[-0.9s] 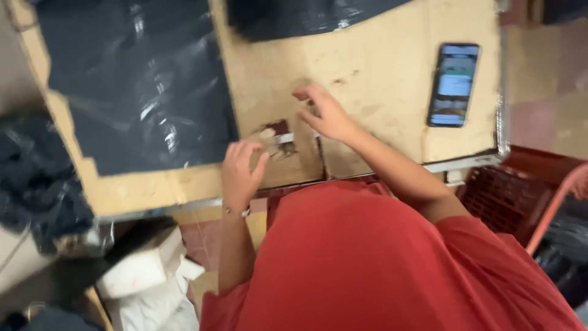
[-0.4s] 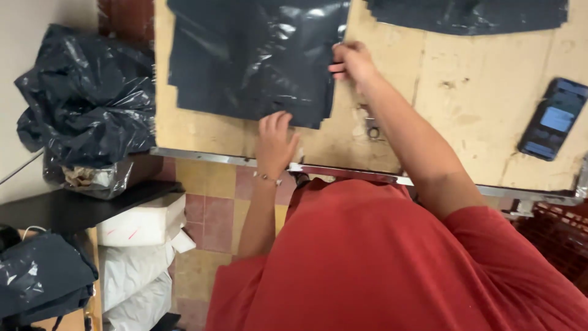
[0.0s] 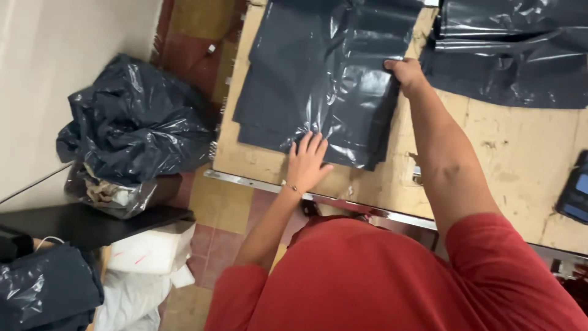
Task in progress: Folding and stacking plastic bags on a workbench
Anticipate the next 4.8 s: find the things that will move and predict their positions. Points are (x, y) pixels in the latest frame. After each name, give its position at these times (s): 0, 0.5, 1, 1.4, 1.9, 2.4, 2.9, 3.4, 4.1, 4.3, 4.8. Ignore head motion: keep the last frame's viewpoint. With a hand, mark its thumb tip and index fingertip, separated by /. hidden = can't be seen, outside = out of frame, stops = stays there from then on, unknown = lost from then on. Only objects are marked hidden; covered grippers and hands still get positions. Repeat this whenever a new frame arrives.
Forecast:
black plastic bag bundle: (331, 60) (311, 66) (314, 66) (327, 95) (318, 132) (335, 73) (336, 62) (326, 73) (320, 105) (315, 120) (315, 122)
left hand: (331, 167)/(326, 140) (351, 193)/(354, 185) (375, 142)/(389, 136) (279, 111)/(264, 93) (230, 172)/(226, 149) (226, 17)/(247, 17) (257, 130)/(249, 128) (342, 97)/(338, 71) (245, 59)/(287, 77) (238, 66)/(240, 62) (317, 107)/(312, 83)
right hand: (385, 61)/(389, 60) (353, 69)/(366, 52) (354, 20)/(354, 31) (412, 100)/(398, 111) (424, 197)/(420, 187) (433, 60)/(434, 59) (393, 96)/(406, 85) (378, 52)/(414, 38) (375, 124)/(378, 119) (377, 149)/(376, 151) (314, 115)/(324, 93)

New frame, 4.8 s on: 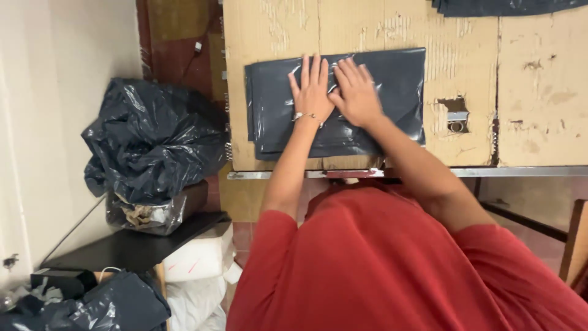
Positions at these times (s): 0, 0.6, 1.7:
black plastic bag bundle: (336, 103) (335, 115) (299, 119)
left hand: (331, 85)/(319, 59) (318, 181)/(310, 181) (294, 71)/(283, 57)
right hand: (331, 94)/(335, 68) (322, 185)/(314, 167) outside

